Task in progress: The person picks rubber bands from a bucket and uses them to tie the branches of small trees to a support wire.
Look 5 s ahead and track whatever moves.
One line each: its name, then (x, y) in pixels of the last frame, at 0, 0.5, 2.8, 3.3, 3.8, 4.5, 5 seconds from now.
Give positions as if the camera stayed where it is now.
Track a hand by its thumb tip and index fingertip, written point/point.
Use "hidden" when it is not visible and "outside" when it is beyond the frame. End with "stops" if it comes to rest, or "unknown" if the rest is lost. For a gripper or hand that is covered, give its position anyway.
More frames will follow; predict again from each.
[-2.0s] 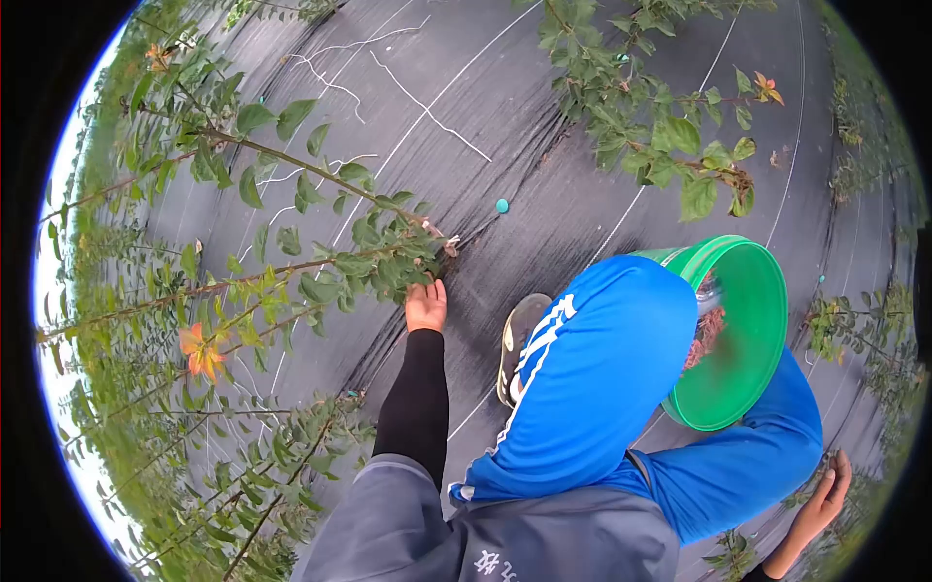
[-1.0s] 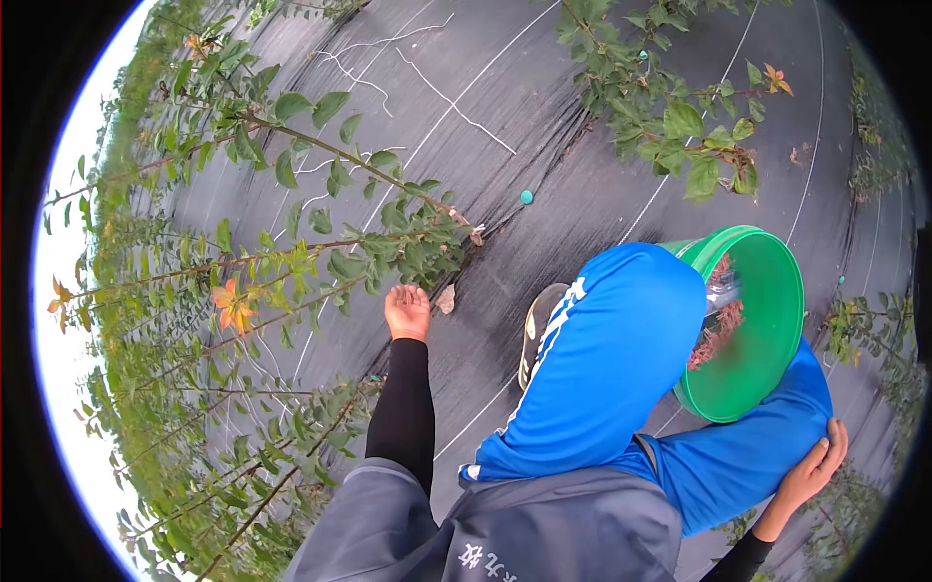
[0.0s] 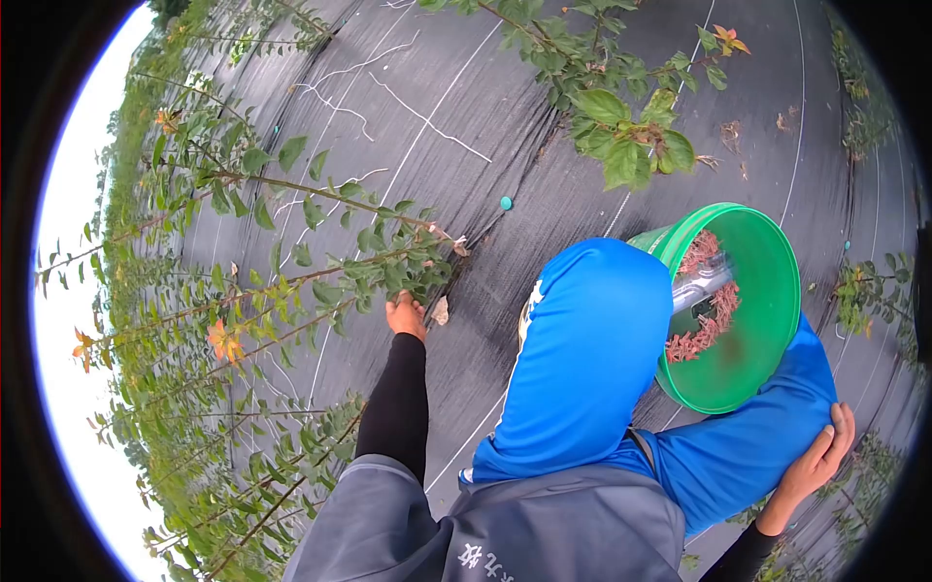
left hand: (404, 291)/(403, 291) (384, 311)/(386, 308) (378, 275)/(374, 270) (384, 297)/(388, 292) (390, 294)/(392, 294) (385, 284)/(388, 286) (430, 303)/(434, 299)

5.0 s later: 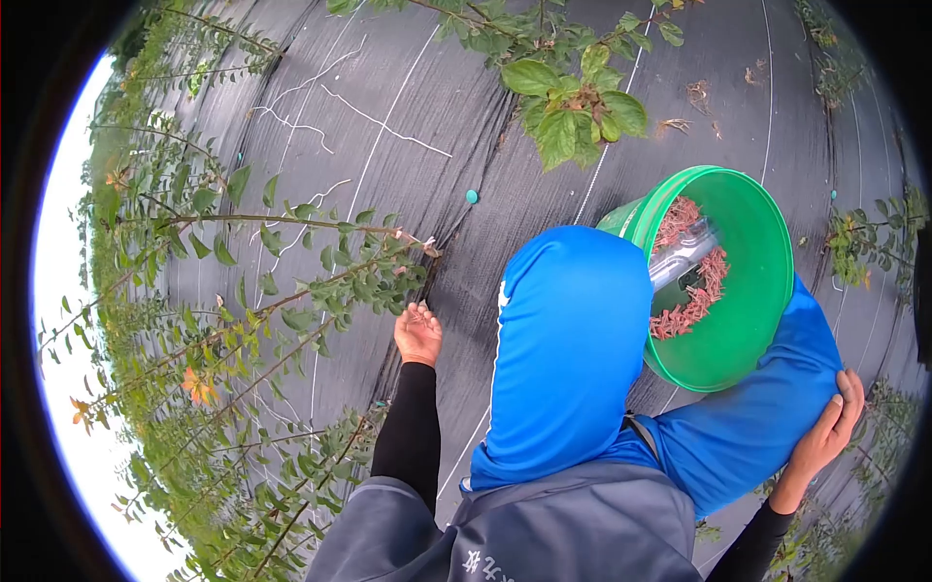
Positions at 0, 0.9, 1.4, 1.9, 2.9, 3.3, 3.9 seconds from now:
small pink clip: (430, 247) (430, 247) (430, 247) (424, 237) (437, 296) (554, 248) hidden
left hand: (408, 310)/(412, 306) (418, 278)/(419, 275) (442, 296)/(437, 277) (438, 234)/(426, 226) (427, 288)/(435, 295) (589, 286)/(543, 262) (757, 337)/(797, 306)

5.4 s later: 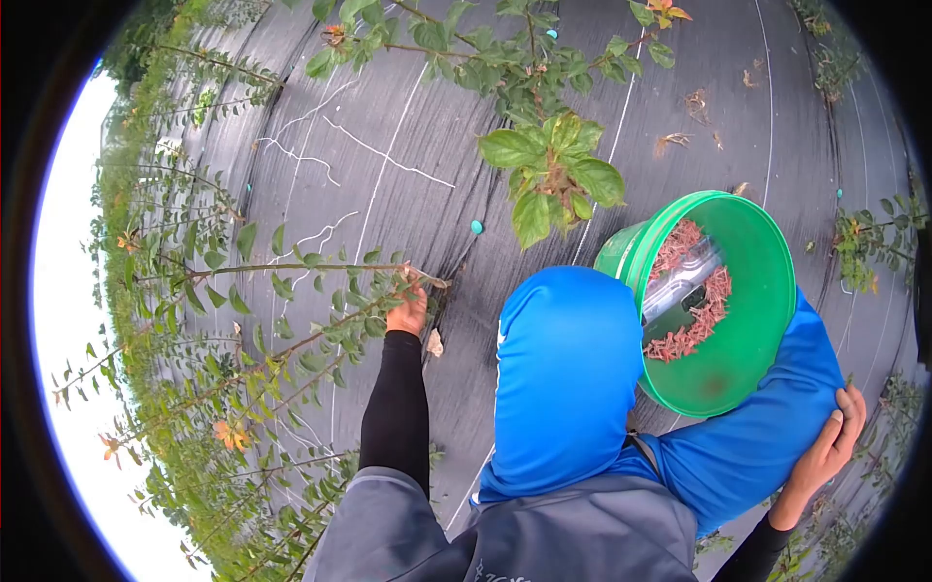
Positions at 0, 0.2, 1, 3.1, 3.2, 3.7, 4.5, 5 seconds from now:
left hand: (397, 280)/(403, 274) (396, 285)/(399, 279) (411, 315)/(410, 308) (405, 310)/(401, 313) (404, 310)/(401, 314) (408, 307)/(406, 307) (409, 301)/(406, 299) (400, 300)/(400, 301)

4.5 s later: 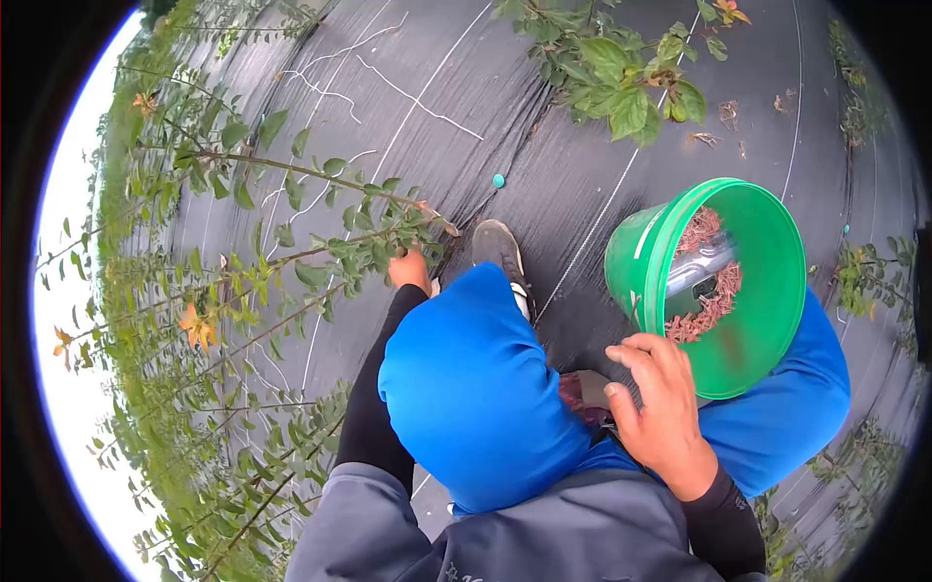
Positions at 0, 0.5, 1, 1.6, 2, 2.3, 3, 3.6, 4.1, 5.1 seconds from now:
small pink clip: (425, 208) (425, 208) hidden hidden hidden hidden hidden hidden hidden (658, 296)
left hand: (417, 241)/(414, 240) (407, 242)/(405, 244) (408, 244)/(414, 246) (434, 273)/(448, 267) (444, 284)/(458, 274) (446, 287)/(460, 279) (446, 289)/(455, 285) (443, 262)/(449, 255) (447, 247)/(449, 237) (442, 269)/(446, 264)
right hand: (621, 387)/(622, 351) (614, 314)/(608, 280) (449, 188)/(448, 195) (406, 197)/(415, 212) (403, 208)/(412, 212) (409, 203)/(414, 210) (410, 194)/(418, 204) (421, 187)/(433, 207) (421, 182)/(434, 195) (657, 237)/(642, 293)

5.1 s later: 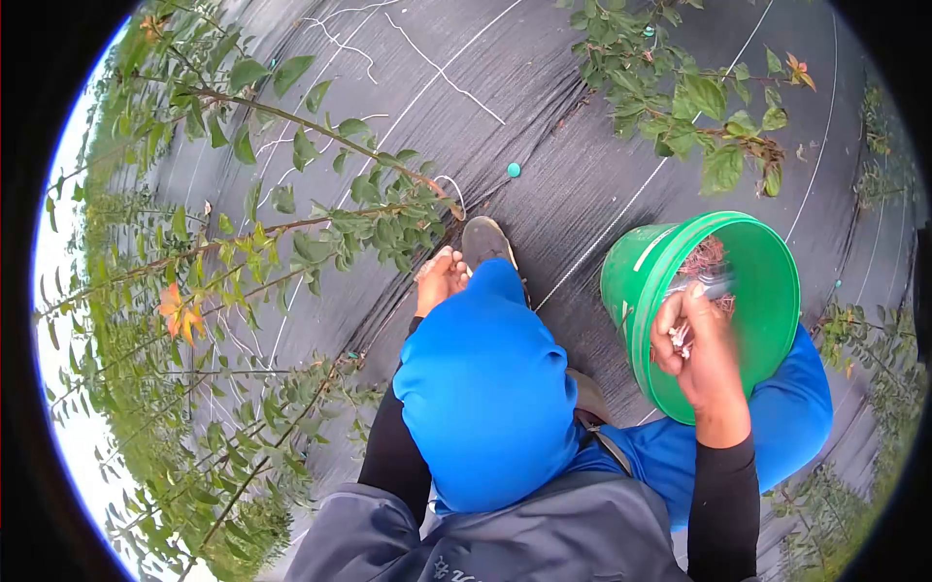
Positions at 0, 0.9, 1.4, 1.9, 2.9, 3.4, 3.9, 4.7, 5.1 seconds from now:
left hand: (444, 253)/(449, 249) (387, 227)/(385, 214) (395, 223)/(397, 224) (409, 228)/(410, 243) (413, 283)/(420, 287) (398, 255)/(399, 249) (385, 232)/(392, 228) (553, 580)/(571, 507) (777, 474)/(805, 416)
right hand: (692, 280)/(667, 329) (706, 342)/(711, 357) (694, 346)/(702, 360) (691, 347)/(698, 362) (692, 337)/(701, 353) (701, 348)/(707, 366) (691, 318)/(699, 332) (752, 351)/(751, 350) (796, 381)/(799, 363)

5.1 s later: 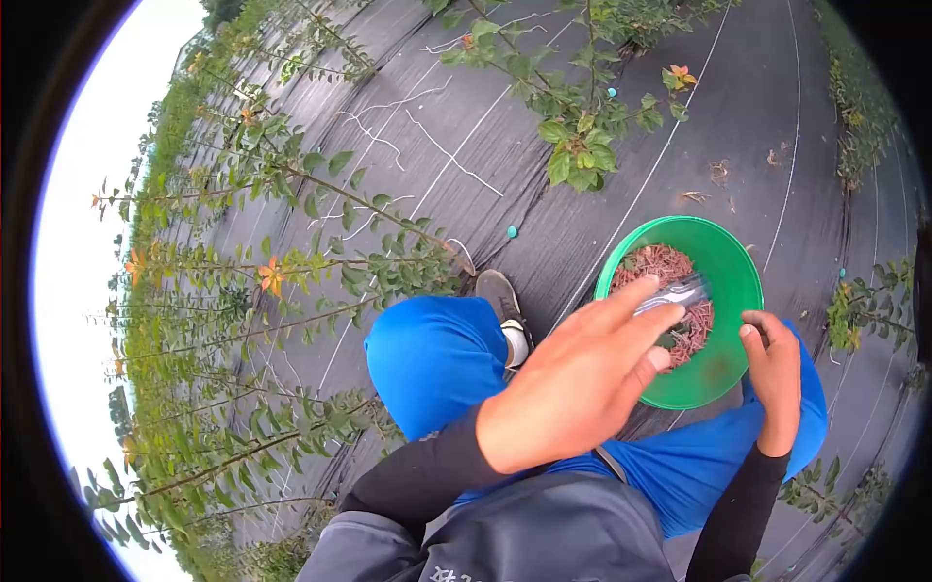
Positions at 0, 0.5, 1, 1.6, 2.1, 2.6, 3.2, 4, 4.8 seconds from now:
white tie wire: (460, 246) (476, 235) (492, 225) (422, 298) (421, 344) (422, 361) (390, 360) (363, 269) (510, 197)
left hand: (654, 348)/(664, 295) (463, 238)/(466, 239) (515, 256)/(508, 260) (450, 320)/(455, 321) (460, 330)/(464, 323) (446, 326)/(451, 323) (431, 334)/(433, 329) (400, 235)/(409, 233) (386, 304)/(394, 296)
right hand: (745, 330)/(748, 315) (711, 317)/(714, 296) (692, 308)/(694, 285) (677, 299)/(680, 284) (396, 350)/(391, 316) (386, 414)/(397, 410) (369, 415)/(362, 399) (462, 202)/(472, 199) (475, 205)/(481, 219)

